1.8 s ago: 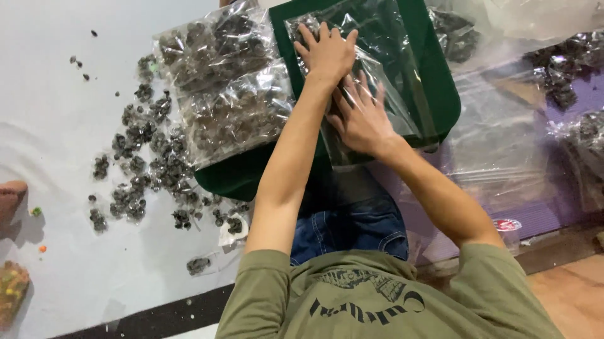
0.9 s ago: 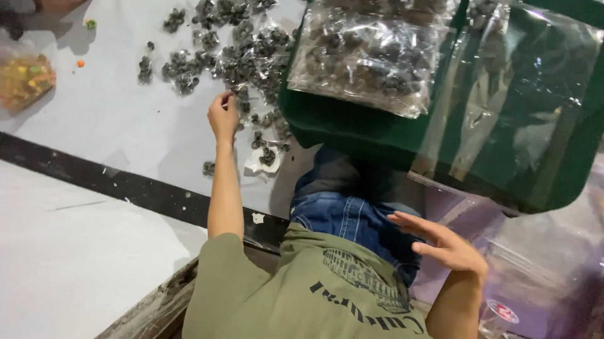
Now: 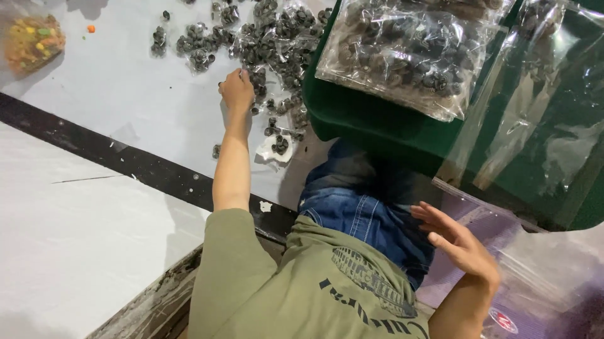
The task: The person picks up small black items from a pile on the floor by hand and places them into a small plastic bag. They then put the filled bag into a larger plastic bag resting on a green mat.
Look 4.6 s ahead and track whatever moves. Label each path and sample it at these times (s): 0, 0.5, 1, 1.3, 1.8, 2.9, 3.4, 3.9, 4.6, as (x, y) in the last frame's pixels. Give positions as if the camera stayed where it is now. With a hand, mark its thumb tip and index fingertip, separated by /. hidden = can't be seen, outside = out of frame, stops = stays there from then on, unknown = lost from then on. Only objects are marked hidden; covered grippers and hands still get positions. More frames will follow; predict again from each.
large clear plastic bag: (536, 113) (536, 113) (536, 113) (536, 113) (536, 113) (525, 117) (544, 111) (547, 111) (559, 114)
small packet of black items: (256, 82) (256, 82) (257, 75) (254, 66) (322, 125) (474, 213) (531, 162) (538, 130) (572, 82)
left hand: (243, 73)/(241, 70) (233, 79)/(232, 81) (255, 69)/(252, 69) (244, 63)/(241, 60) (310, 114)/(311, 96) (516, 177)/(523, 167) (540, 180)/(537, 170) (545, 176)/(543, 168) (545, 177)/(550, 174)
right hand: (430, 236)/(420, 206) (434, 235)/(427, 204) (442, 236)/(436, 204) (448, 239)/(442, 206) (434, 252)/(429, 212) (492, 224)/(498, 222) (524, 181)/(548, 163) (519, 149)/(562, 135) (515, 110)/(551, 91)

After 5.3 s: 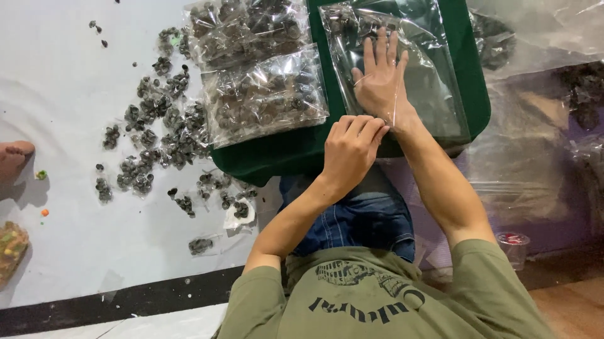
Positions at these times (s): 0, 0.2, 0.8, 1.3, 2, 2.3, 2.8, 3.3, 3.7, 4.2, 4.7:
large clear plastic bag: (394, 72) (395, 69) (395, 69) (395, 69) (407, 63) (378, 74) stops
small packet of black items: (375, 29) (372, 26) (367, 16) (367, 14) (345, 12) stops
small packet of black items: hidden hidden hidden hidden hidden (209, 178) (209, 178) (220, 171) (221, 171) (215, 177) (200, 196)
left hand: (384, 127)/(382, 122) (384, 127)/(382, 122) (384, 129)/(382, 125) (383, 130)/(383, 125) (385, 126)/(387, 116) (375, 167)/(366, 136) (191, 175)/(189, 167) (235, 171)/(226, 160) (235, 172)/(226, 159) (230, 178)/(227, 175) (215, 198)/(213, 193)
right hand: (353, 69)/(368, 39) (355, 63)/(372, 39) (355, 52)/(365, 22) (361, 52)/(365, 22) (388, 129)/(386, 90) (409, 206)/(389, 179) (394, 215)/(375, 202) (387, 204)/(372, 189) (388, 201)/(376, 182) (389, 199)/(376, 181) (387, 206)/(371, 186)

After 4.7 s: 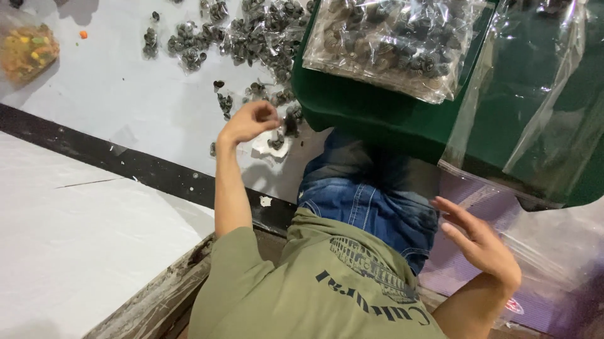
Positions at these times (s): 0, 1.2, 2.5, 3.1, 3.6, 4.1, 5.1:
small packet of black items: (276, 121) (387, 206) (387, 203) (386, 197) (393, 199) (438, 210) (507, 123)
left hand: (276, 127)/(276, 121) (404, 205)/(410, 183) (407, 210)/(418, 203) (411, 204)/(416, 201) (422, 204)/(425, 201) (472, 180)/(490, 169) (485, 161)/(537, 161)
right hand: (445, 228)/(436, 201) (397, 223)/(404, 211) (418, 212)/(416, 212) (418, 208)/(417, 203) (447, 206)/(439, 208) (496, 213)/(489, 213) (519, 150)/(561, 140)

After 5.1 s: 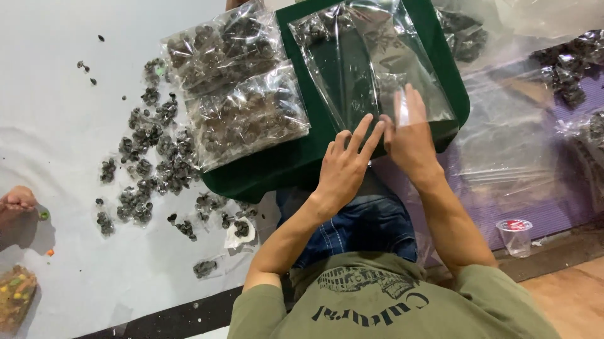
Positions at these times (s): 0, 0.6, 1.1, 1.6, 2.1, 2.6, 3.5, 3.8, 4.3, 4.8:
large clear plastic bag: (370, 71) (371, 74) (374, 75) (375, 72) (374, 70) (352, 87) stops
small packet of black items: (392, 89) (377, 41) (376, 17) (362, 18) outside stops
small packet of black items: (206, 204) (206, 204) (206, 204) (206, 204) (206, 204) (197, 206) (188, 207) (192, 205) (192, 204) (187, 207)
left hand: (356, 142)/(380, 121) (360, 154)/(384, 124) (360, 154)/(387, 125) (359, 158)/(386, 126) (340, 152)/(372, 131) (174, 201)/(177, 192) (179, 215)/(175, 205) (184, 203)/(176, 197) (183, 201)/(182, 197) (177, 204)/(177, 202)
right hand: (383, 114)/(398, 92) (358, 84)/(369, 56) (357, 49)/(362, 32) (349, 58)/(363, 31) (382, 160)/(380, 129) (414, 217)/(390, 199) (393, 208)/(378, 188) stops

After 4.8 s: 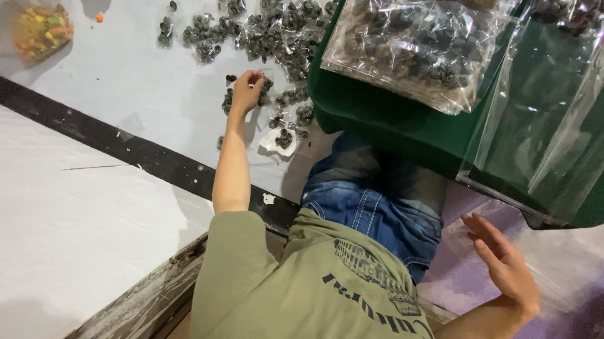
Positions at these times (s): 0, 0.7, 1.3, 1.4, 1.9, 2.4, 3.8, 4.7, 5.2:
small packet of black items: (265, 89) (264, 91) (424, 153) (435, 156) (462, 166) (484, 165) (498, 235) (586, 136) outside
left hand: (263, 81)/(264, 78) (258, 78)/(254, 75) (415, 165)/(406, 154) (423, 170)/(424, 150) (445, 171)/(449, 170) (453, 181)/(458, 170) (467, 230)/(461, 220) (513, 172)/(569, 173) (513, 179)/(580, 176)
right hand: (475, 243)/(472, 216) (456, 248)/(452, 213) (421, 165)/(423, 154) (434, 167)/(435, 159) (465, 173)/(473, 175) (462, 181)/(471, 174) (484, 230)/(484, 230) (511, 194)/(534, 172) (545, 101)/(601, 84)

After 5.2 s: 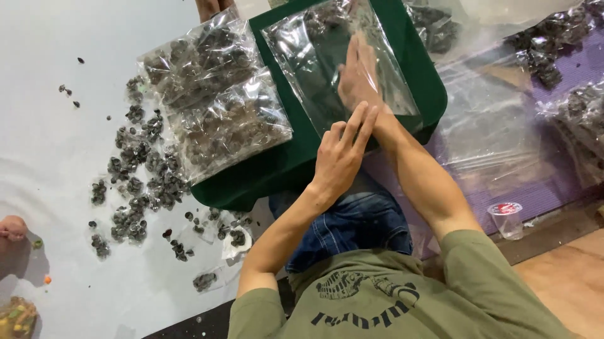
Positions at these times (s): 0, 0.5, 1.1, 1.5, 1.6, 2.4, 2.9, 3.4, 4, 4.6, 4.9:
small packet of black items: (357, 34) (350, 16) (348, 13) (347, 11) (347, 11) (347, 11) hidden hidden hidden hidden hidden
left hand: (356, 135)/(373, 106) (357, 132)/(373, 103) (359, 134)/(385, 108) (363, 132)/(381, 107) (359, 132)/(380, 105) (294, 253)/(298, 242) (185, 219)/(178, 216) (203, 228)/(187, 209) (202, 209)/(194, 207) (192, 212)/(183, 204) (190, 211)/(181, 201)
right hand: (343, 68)/(353, 36) (345, 31)/outside (342, 29)/(357, 15) (362, 33)/(367, 17) (370, 35)/(367, 28) (398, 222)/(372, 219) (383, 221)/(358, 213) (386, 216)/(360, 205) (386, 217)/(361, 202) (385, 219)/(361, 203) (378, 224)/(354, 209)

